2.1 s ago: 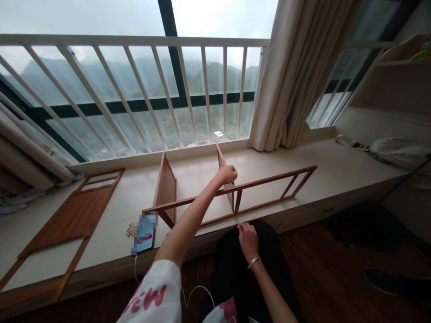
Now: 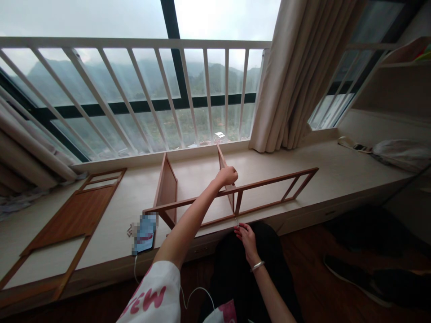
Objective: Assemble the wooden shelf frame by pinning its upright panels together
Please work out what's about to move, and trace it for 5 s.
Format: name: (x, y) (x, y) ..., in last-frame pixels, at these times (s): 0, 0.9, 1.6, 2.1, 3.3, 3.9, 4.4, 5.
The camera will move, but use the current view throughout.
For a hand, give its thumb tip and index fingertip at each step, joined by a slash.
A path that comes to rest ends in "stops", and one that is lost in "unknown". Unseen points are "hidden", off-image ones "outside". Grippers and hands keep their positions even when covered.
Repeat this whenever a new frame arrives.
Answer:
right hand: (241, 228)/(241, 225) (241, 227)/(241, 227) (240, 227)/(243, 229) (240, 228)/(241, 229) (240, 228)/(237, 232) (239, 227)/(236, 233) (239, 226)/(241, 231) (238, 226)/(237, 233)

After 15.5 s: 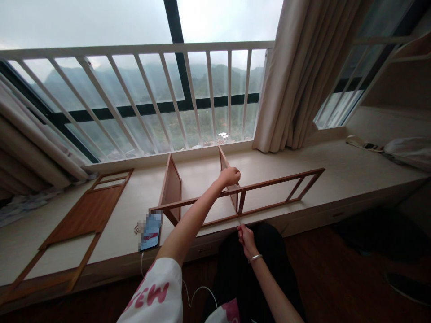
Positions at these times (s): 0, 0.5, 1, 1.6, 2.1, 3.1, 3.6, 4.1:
small metal hex key: (240, 223) (241, 223) (240, 222) (239, 222) (239, 222) (250, 287) (249, 290) (253, 302)
left hand: (238, 174)/(237, 180) (239, 174)/(238, 180) (239, 174)/(237, 180) (238, 174)/(237, 180) (238, 174)/(237, 179) (244, 174)/(242, 174) (246, 186)/(245, 187) (250, 188)/(249, 191)
right hand: (242, 224)/(239, 230) (243, 224)/(241, 230) (242, 222)/(240, 227) (240, 224)/(241, 226) (242, 224)/(238, 228) (253, 290)/(250, 305) (254, 295)/(250, 309) (252, 299)/(256, 320)

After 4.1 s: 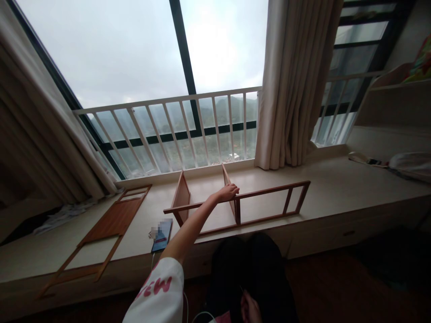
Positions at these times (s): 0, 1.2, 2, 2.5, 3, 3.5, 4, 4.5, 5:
partly assembled wooden shelf frame: (230, 200) (231, 200) (230, 201) (229, 200) (227, 200) (227, 200) (227, 200) (215, 195) (214, 194)
small metal hex key: (241, 289) hidden hidden hidden hidden (238, 228) hidden hidden hidden
left hand: (239, 192)/(239, 196) (238, 193)/(238, 195) (238, 189)/(237, 188) (236, 188)/(237, 185) (234, 189)/(236, 182) (226, 193)/(226, 190) (220, 197)/(212, 199) (208, 192)/(202, 193) (206, 192)/(201, 190)
right hand: (240, 286)/(243, 305) (237, 282)/(236, 295) unknown

